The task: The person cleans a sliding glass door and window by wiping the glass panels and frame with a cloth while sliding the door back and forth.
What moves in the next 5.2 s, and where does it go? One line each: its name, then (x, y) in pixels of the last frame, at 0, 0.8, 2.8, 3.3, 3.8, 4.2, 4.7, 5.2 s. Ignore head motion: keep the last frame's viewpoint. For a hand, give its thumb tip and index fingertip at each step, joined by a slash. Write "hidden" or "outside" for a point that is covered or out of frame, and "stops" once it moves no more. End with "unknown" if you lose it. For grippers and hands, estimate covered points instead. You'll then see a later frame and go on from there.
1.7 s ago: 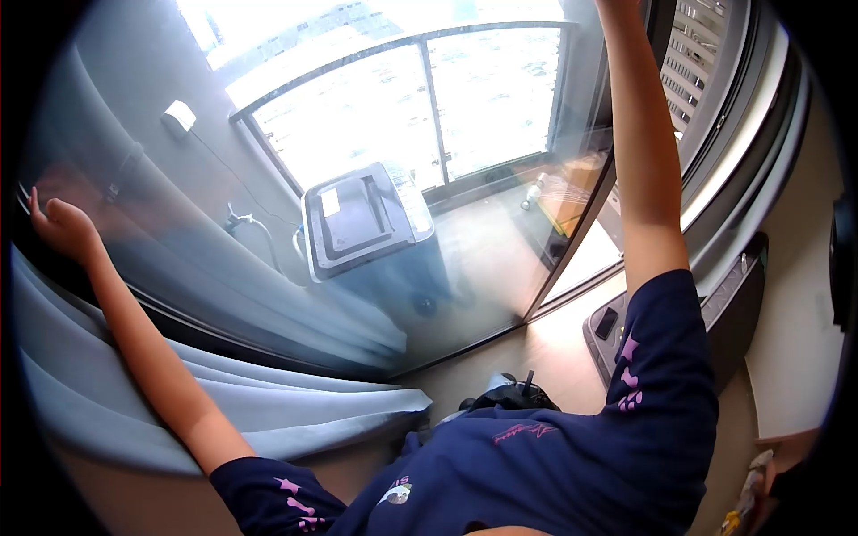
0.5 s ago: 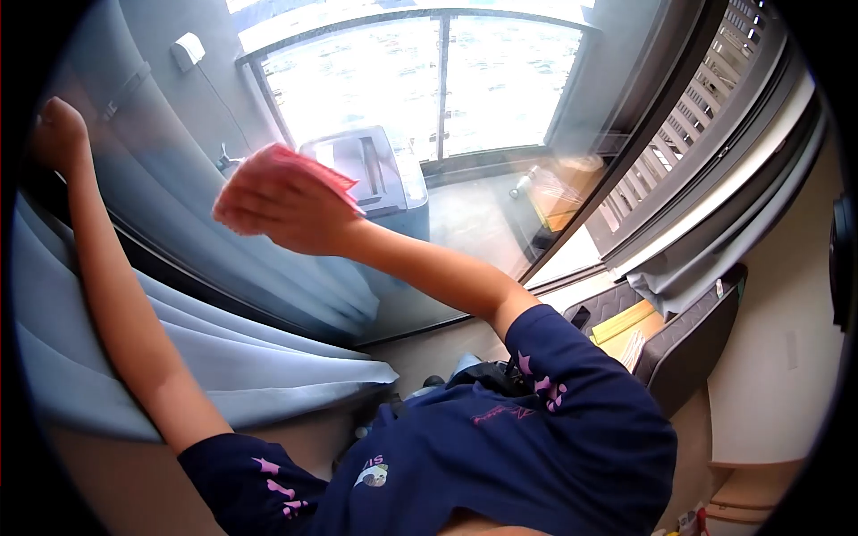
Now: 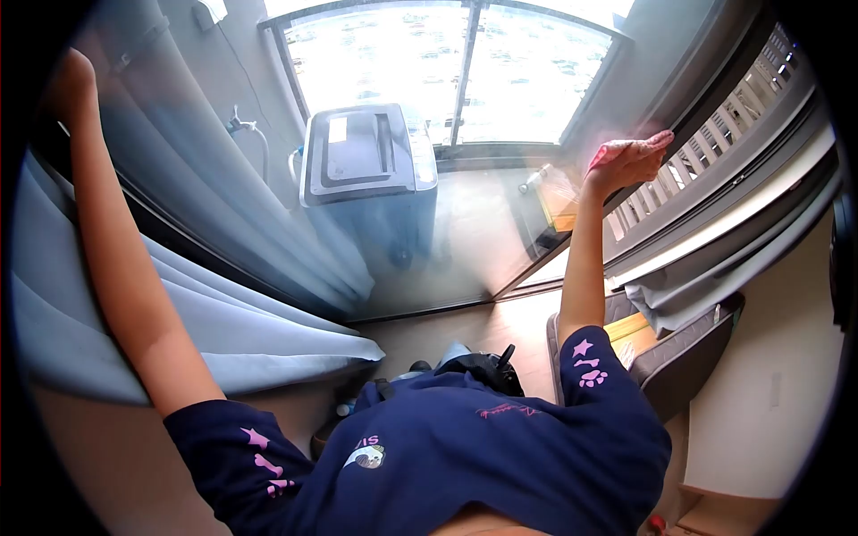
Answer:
pink and white striped cloth: (627, 151) (582, 187) (583, 189) (534, 290) (552, 308) (481, 205) (646, 36) (577, 131)
right hand: (637, 137)/(661, 132) (570, 187)/(607, 171) (604, 225)/(591, 195) (483, 367)/(490, 354) (489, 370)/(500, 360) (655, 215)/(660, 215) (699, 109)/(676, 101) (710, 114)/(682, 102)

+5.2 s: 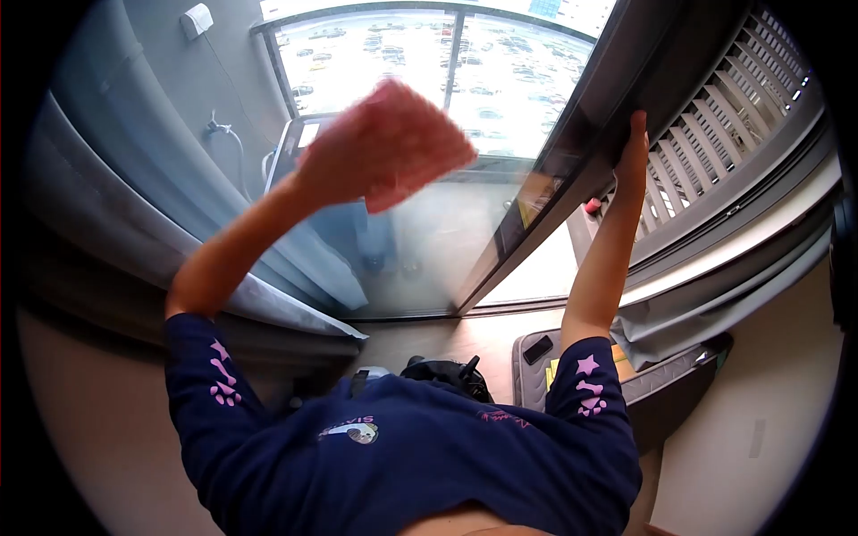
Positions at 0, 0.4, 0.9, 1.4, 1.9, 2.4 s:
pink and white striped cloth: (399, 145) (339, 66) (174, 163) (648, 19) hidden (621, 42)
left hand: (398, 147)/(431, 137) (376, 71)/(376, 36) (196, 160)/(178, 139) (665, 62)/(710, 42) unknown

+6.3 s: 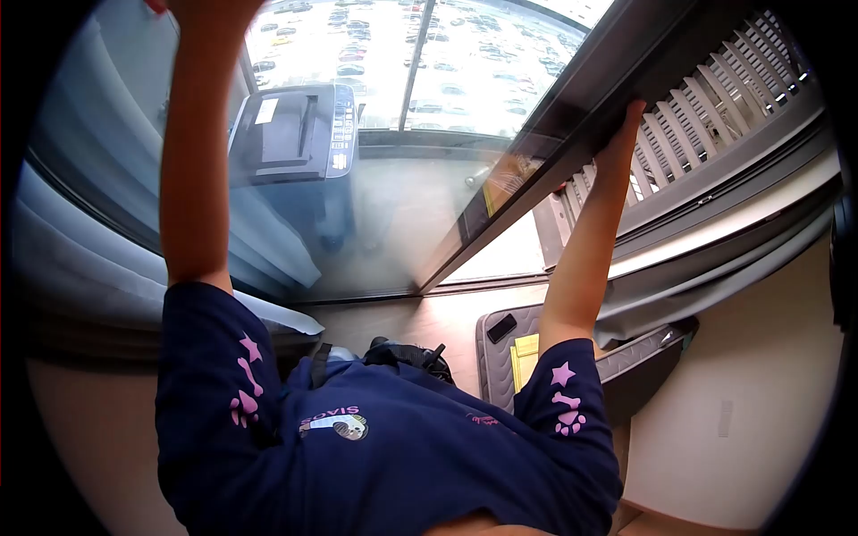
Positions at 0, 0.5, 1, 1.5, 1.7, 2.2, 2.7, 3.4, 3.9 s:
pink and white striped cloth: (161, 5) (132, 182) (288, 138) (362, 148) (495, 147) (310, 182) (251, 195) outside (381, 138)
right hand: (642, 97)/(616, 80) (654, 101)/(634, 86) (568, 171)/(587, 167) (314, 178)/(376, 128) (497, 118)/(564, 134) (275, 205)/(287, 168) (234, 239)/(223, 207) outside (358, 147)/(380, 115)

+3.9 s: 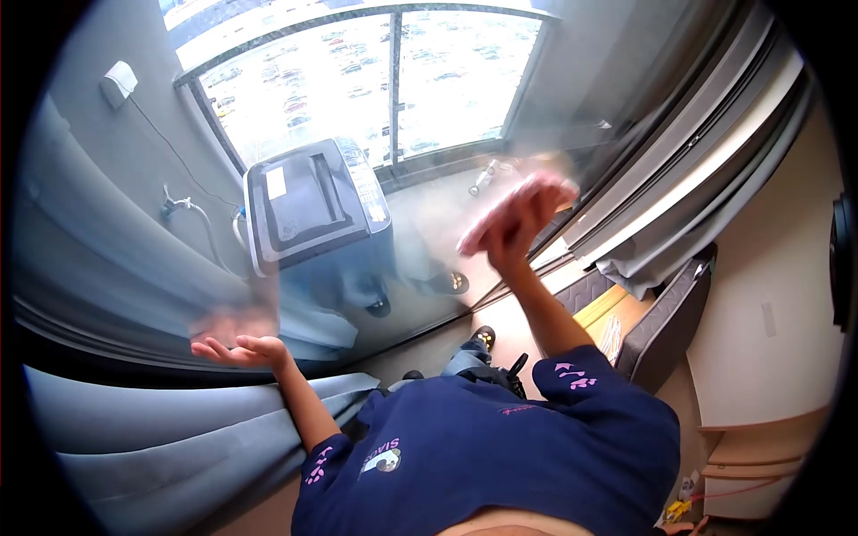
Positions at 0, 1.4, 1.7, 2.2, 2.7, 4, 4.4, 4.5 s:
pink and white striped cloth: (517, 210) (452, 262) (627, 59) (394, 237) (291, 291) (660, 92) (557, 202) (597, 163)
right hand: (489, 219)/(517, 192) (423, 282)/(424, 269) (656, 28)/outside (360, 270)/(338, 258) (278, 315)/(239, 317) (662, 64)/(699, 47) (532, 203)/(565, 171) (585, 157)/(615, 126)

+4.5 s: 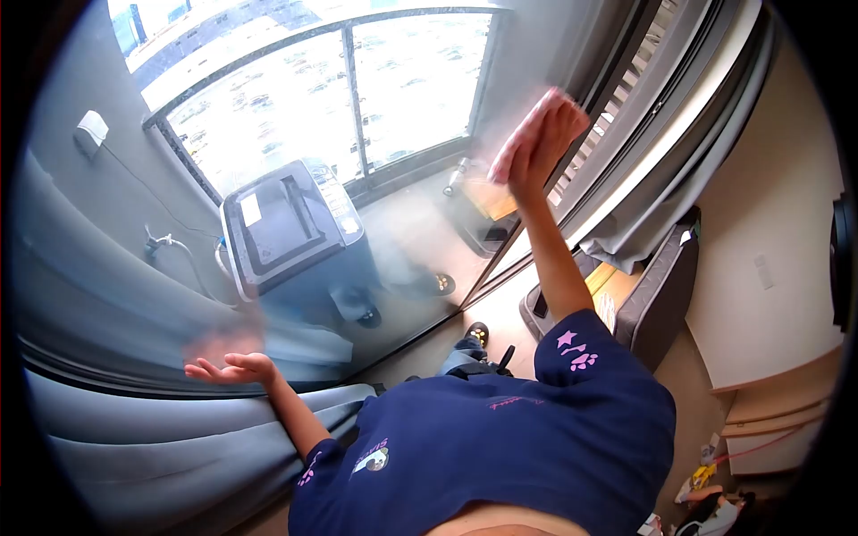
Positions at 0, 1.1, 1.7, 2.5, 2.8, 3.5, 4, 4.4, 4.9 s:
pink and white striped cloth: (539, 137) (461, 186) (284, 301) (404, 233) (144, 290) (469, 191) (339, 193) (485, 201) (407, 237)
left hand: (225, 359)/(196, 356) (222, 355)/(193, 357) (311, 294)/(260, 305) (444, 225)/(437, 208) (137, 257)/(87, 289) (497, 192)/(525, 163) (375, 159)/(336, 157) (508, 200)/(526, 172) (441, 220)/(410, 213)
right hand: (525, 133)/(551, 97) (436, 190)/(481, 150) (548, 195)/(573, 160) (592, 115)/(561, 103) (583, 115)/(552, 106) (583, 110)/(551, 105) (585, 114)/(554, 104) stops

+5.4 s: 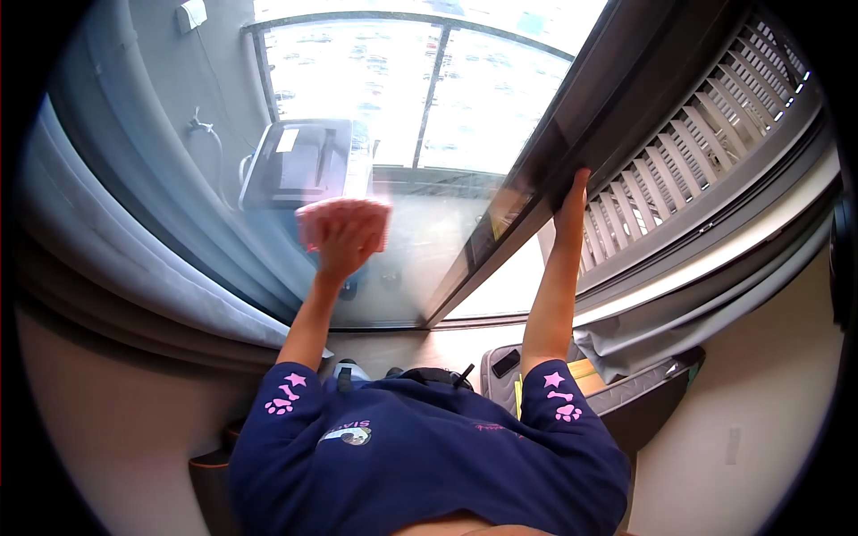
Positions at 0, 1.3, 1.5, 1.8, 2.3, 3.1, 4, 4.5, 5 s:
pink and white striped cloth: (343, 224) (193, 159) (363, 209) (347, 243) (253, 65) (177, 68) (203, 123) (290, 194) (161, 20)
left hand: (373, 236)/(376, 218) (205, 137)/(175, 125) (392, 226)/(407, 208) (364, 241)/(382, 230) (319, 67)/(283, 21) (215, 54)/(180, 20) (244, 125)/(212, 87) (319, 215)/(318, 186) (203, 4)/outside

